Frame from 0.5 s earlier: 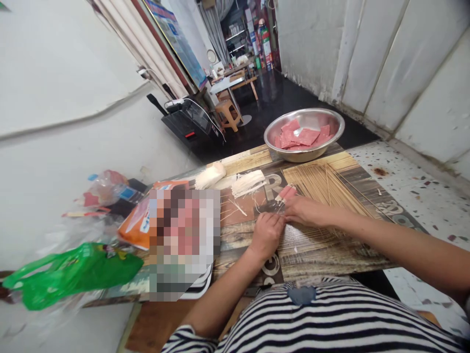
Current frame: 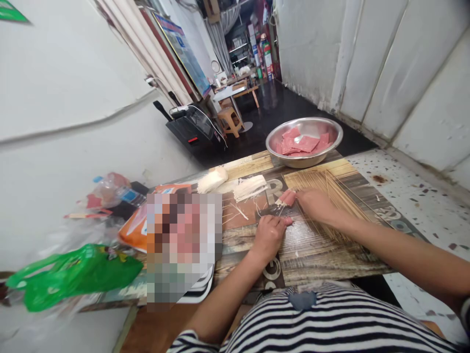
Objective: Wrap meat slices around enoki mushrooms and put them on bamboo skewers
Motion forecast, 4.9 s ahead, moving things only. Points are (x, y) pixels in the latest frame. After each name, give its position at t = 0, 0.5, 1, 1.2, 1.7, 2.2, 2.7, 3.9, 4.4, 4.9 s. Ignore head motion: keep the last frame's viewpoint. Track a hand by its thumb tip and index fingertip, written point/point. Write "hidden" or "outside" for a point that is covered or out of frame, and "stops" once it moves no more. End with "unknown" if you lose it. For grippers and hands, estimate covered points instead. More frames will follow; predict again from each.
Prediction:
single meat and enoki roll: (287, 222) (287, 220) (287, 218) (287, 217) (288, 218) (288, 219) (287, 219) (274, 207) (276, 209) (277, 210)
skewer with two meat and enoki rolls: (287, 198) (301, 209) (304, 237) (303, 236) (299, 233) (294, 228) (294, 226) (282, 210) (284, 213) (285, 214)
single bamboo skewer: hidden hidden hidden hidden hidden hidden hidden (332, 188) (311, 236) (311, 235)
left hand: (287, 224)/(286, 227) (288, 222)/(288, 223) (288, 221)/(290, 220) (288, 220)/(290, 221) (289, 221)/(290, 221) (287, 221)/(289, 226) (295, 231)/(289, 220) (282, 218)/(275, 213) (282, 221)/(276, 213) (283, 222)/(277, 214)
right hand: (300, 199)/(299, 202) (322, 219)/(314, 217) (321, 241)/(319, 243) (319, 240)/(317, 244) (313, 237)/(314, 244) (306, 231)/(306, 236) (322, 242)/(326, 249) (336, 205)/(331, 201) (342, 254)/(322, 242) (343, 257)/(324, 243)

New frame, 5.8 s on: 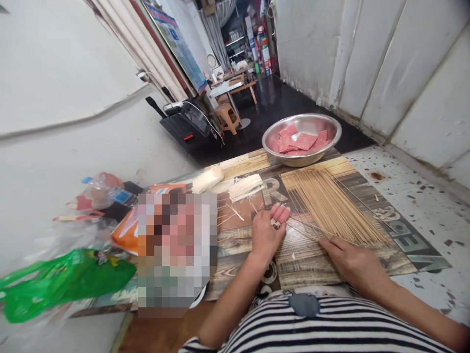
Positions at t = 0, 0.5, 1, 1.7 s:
single bamboo skewer: (306, 234) (302, 233) (297, 230) (294, 223)
right hand: (335, 250)/(319, 241) (328, 247)/(314, 239) (321, 241)/(306, 234) (306, 231)/(301, 230)

